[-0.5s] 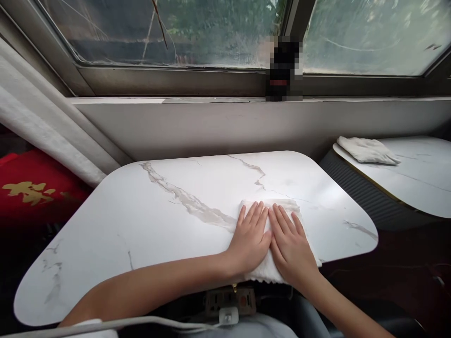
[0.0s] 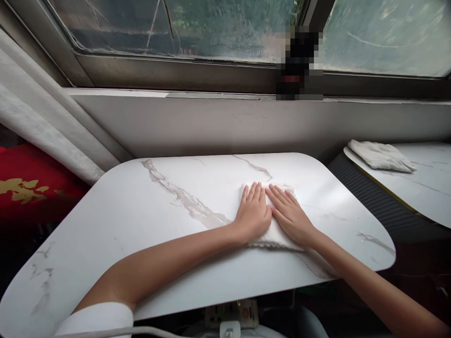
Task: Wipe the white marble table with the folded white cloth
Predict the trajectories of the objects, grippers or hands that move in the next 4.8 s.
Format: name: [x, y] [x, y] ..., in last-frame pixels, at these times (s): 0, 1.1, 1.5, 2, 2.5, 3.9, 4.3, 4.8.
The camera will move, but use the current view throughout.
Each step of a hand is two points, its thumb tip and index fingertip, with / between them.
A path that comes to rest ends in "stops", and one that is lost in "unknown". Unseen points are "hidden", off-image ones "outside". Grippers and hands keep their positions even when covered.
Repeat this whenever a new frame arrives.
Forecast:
folded white cloth: [270, 217] [247, 187] [241, 254] [221, 213] [208, 167] [182, 204] [181, 169] [170, 193]
left hand: [269, 204]/[265, 187] [245, 178]/[243, 166] [240, 237]/[243, 213] [215, 200]/[217, 185] [203, 156]/[206, 150] [175, 193]/[180, 180] [176, 161]/[179, 154] [167, 182]/[173, 170]
right hand: [272, 205]/[265, 188] [248, 181]/[245, 168] [242, 247]/[239, 214] [219, 207]/[216, 187] [206, 161]/[206, 150] [177, 200]/[177, 182] [178, 165]/[179, 153] [168, 187]/[171, 169]

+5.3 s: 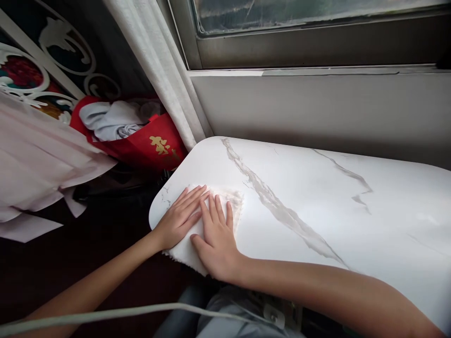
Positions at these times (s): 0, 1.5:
folded white cloth: [202, 226] [201, 168]
left hand: [202, 211]/[212, 193] [197, 159]/[204, 150]
right hand: [193, 235]/[200, 199] [196, 165]/[203, 150]

